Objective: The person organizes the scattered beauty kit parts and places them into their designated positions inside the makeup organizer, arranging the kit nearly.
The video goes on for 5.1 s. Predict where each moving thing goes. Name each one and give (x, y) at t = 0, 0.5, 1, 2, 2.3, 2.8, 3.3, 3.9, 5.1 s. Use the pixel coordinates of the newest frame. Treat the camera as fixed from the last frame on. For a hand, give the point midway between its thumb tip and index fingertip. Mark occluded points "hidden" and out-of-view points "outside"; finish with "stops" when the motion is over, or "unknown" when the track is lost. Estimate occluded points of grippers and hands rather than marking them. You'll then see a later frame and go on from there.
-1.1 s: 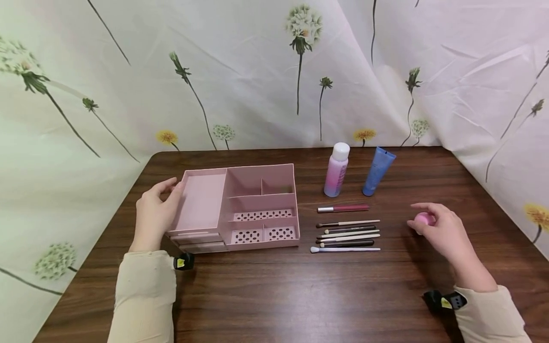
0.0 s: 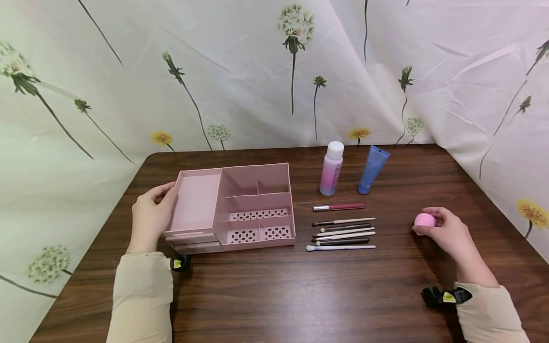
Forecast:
pink makeup sponge: (424, 223) (416, 219) (403, 212) (368, 203) (357, 202) (337, 202) (315, 206) (292, 216) (261, 223)
right hand: (407, 219) (399, 214) (387, 206) (353, 200) (341, 199) (321, 200) (300, 205) (277, 215) (244, 223)

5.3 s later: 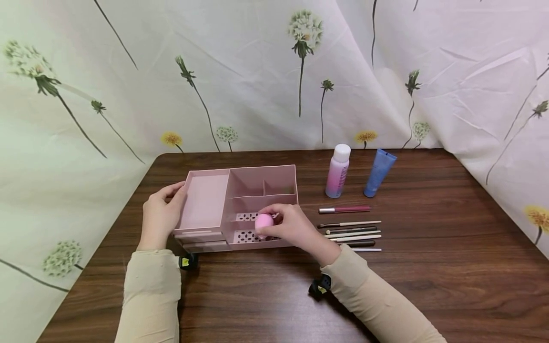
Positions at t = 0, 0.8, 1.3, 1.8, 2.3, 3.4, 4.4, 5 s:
pink makeup sponge: (263, 225) (252, 228) (252, 228) (251, 230) (249, 235) stops
right hand: (247, 224) (240, 225) (240, 225) (240, 229) (241, 229) (249, 219) (289, 212) (308, 212)

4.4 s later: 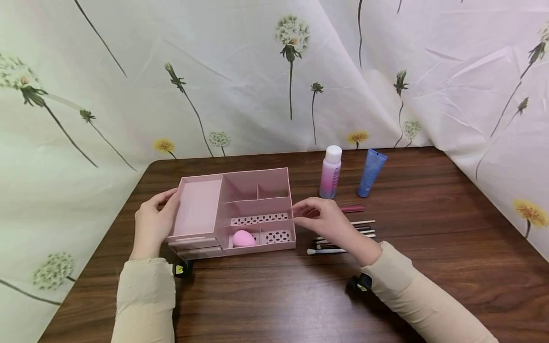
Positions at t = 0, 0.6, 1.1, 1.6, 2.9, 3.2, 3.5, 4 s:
red lip gloss with silver cap: (345, 210) (345, 210) (345, 210) (334, 212) (300, 196) (281, 199) (263, 204) (252, 209)
right hand: (282, 215) (302, 214) (316, 213) (326, 213) (296, 198) (278, 201) (261, 206) (248, 211)

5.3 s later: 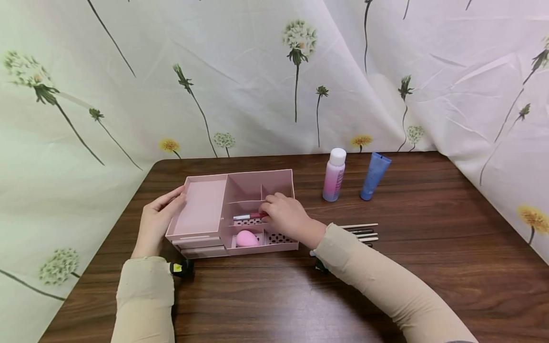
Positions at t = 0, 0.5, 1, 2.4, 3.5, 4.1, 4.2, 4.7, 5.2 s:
right hand: (252, 217) (253, 216) (253, 213) (298, 181) (350, 153) (374, 150) (375, 151) (369, 161) (363, 169)

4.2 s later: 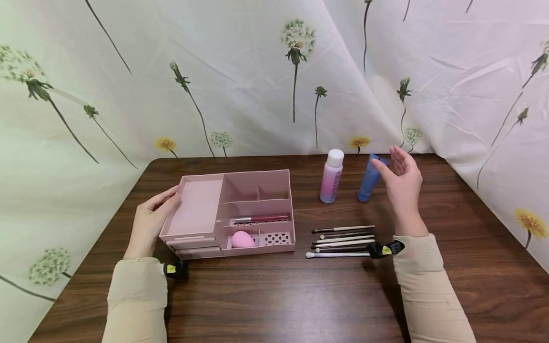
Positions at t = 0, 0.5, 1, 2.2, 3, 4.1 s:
blue cosmetic tube: (371, 177) (371, 177) (372, 177) (374, 176) (384, 162) (385, 151)
right hand: (373, 153) (367, 163) (361, 170) (360, 175) (367, 162) (370, 150)

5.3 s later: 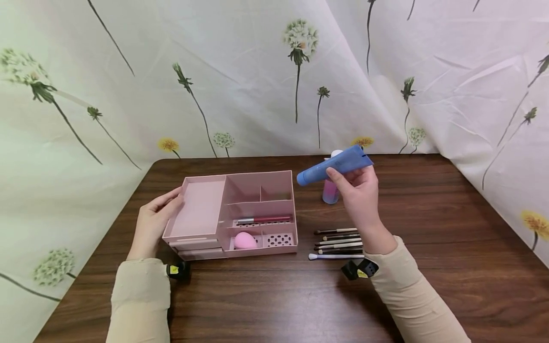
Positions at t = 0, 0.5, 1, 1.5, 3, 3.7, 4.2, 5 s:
blue cosmetic tube: (336, 166) (315, 171) (292, 173) (281, 171) (250, 179) (249, 187) stops
right hand: (323, 162) (303, 169) (280, 172) (267, 169) (238, 180) (236, 179) (236, 176) (245, 169)

